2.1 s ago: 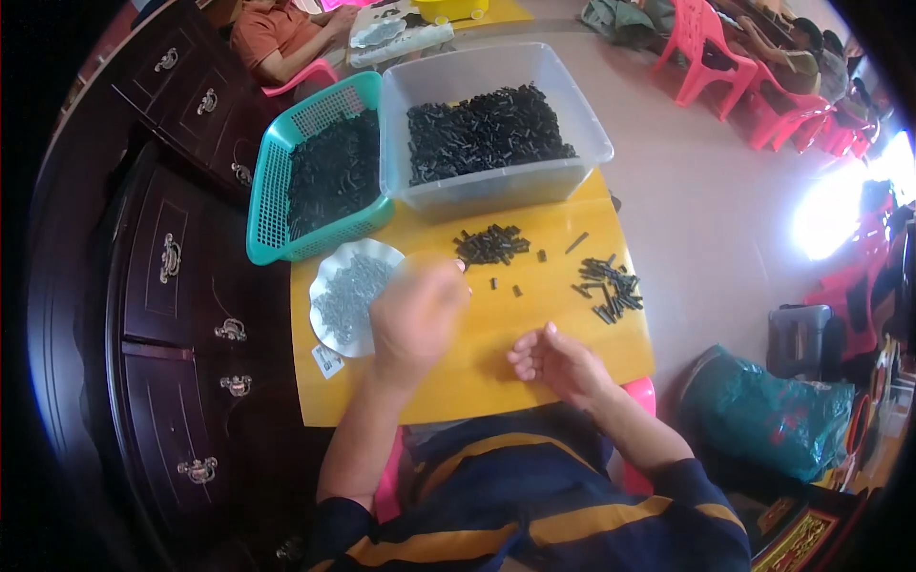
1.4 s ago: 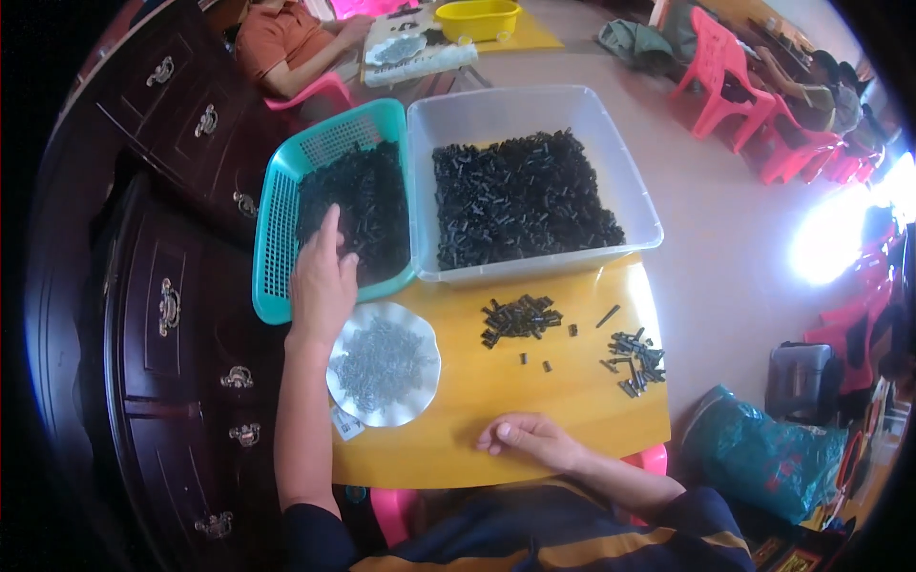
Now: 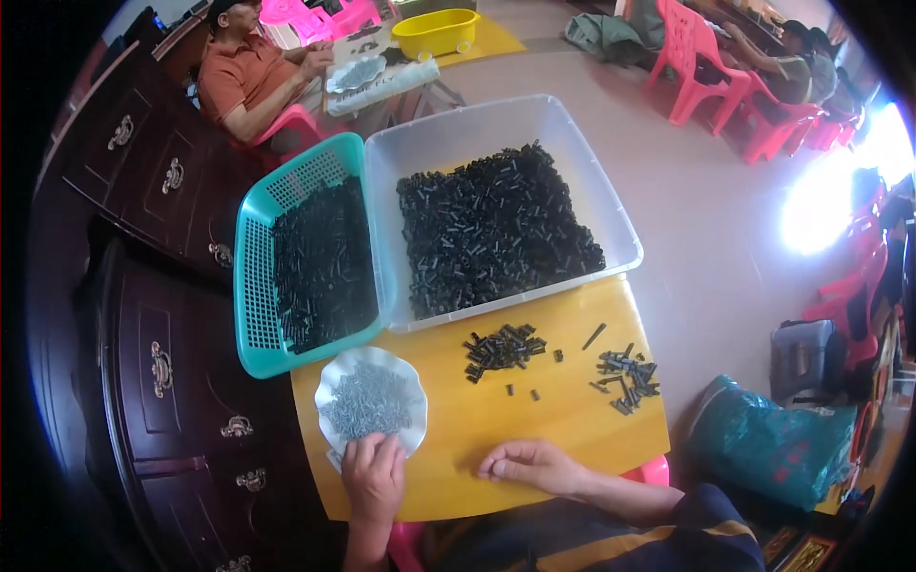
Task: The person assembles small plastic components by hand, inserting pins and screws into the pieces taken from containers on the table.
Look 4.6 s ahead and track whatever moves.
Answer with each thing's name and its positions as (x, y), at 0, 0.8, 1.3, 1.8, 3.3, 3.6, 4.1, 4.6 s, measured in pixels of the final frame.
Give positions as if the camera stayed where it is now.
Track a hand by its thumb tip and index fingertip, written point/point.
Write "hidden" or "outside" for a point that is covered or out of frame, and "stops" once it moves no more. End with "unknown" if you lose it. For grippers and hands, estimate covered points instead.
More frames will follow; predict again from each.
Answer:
left hand: (400, 452)/(396, 439) (401, 451)/(396, 435) (400, 451)/(394, 436) (404, 451)/(395, 436) (405, 458)/(400, 453) (393, 457)/(393, 451) (473, 471)/(467, 461) (472, 463)/(465, 456)
right hand: (495, 468)/(481, 472) (494, 466)/(481, 471) (496, 460)/(483, 465) (497, 459)/(483, 463) (564, 356)/(565, 348) (536, 399)/(531, 391) (481, 459)/(468, 469) (480, 455)/(472, 463)

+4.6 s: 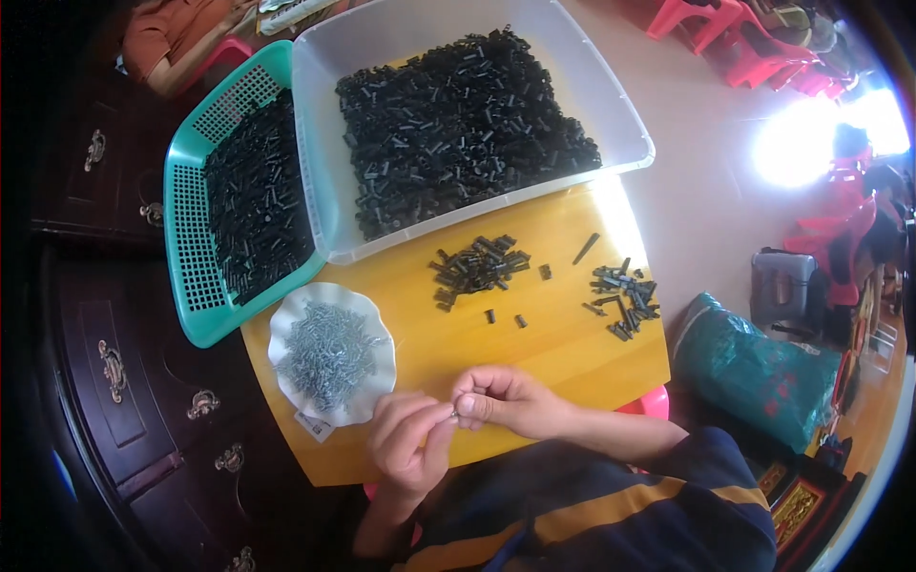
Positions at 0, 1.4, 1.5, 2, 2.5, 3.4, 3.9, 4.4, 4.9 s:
short wide black plastic sleeve: (545, 272) (545, 272) hidden hidden hidden (492, 371) (495, 369) (491, 379) (529, 335)
small silver metal pin: (454, 413) hidden hidden hidden hidden hidden (473, 371) (485, 381) hidden
left hand: (454, 414)/(445, 408) (471, 430)/(467, 431) (470, 429)/(467, 430) (470, 425)/(466, 425) (484, 410)/(479, 411) (507, 394)/(504, 393) (463, 374)/(458, 376) (479, 382)/(475, 378) (484, 362)/(478, 337)
right hand: (462, 405)/(454, 413) (452, 356)/(446, 345) (505, 313)/(505, 301) (540, 272)/(554, 266) (530, 332)/(529, 324) (502, 374)/(486, 367) (504, 370)/(488, 366) (502, 379)/(492, 370) (541, 337)/(527, 331)

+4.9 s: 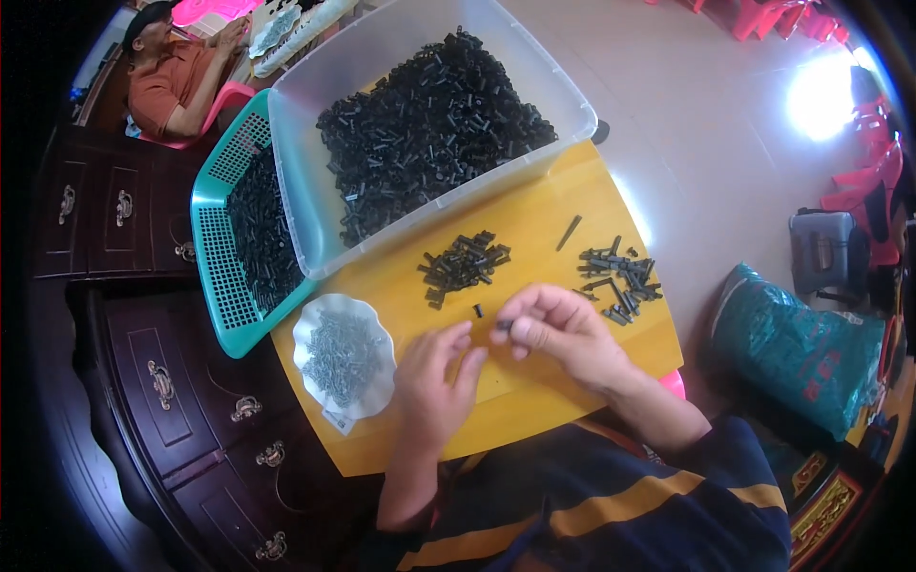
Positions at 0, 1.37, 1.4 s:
small narrow black plastic plug: (478, 310) (486, 337) (486, 336)

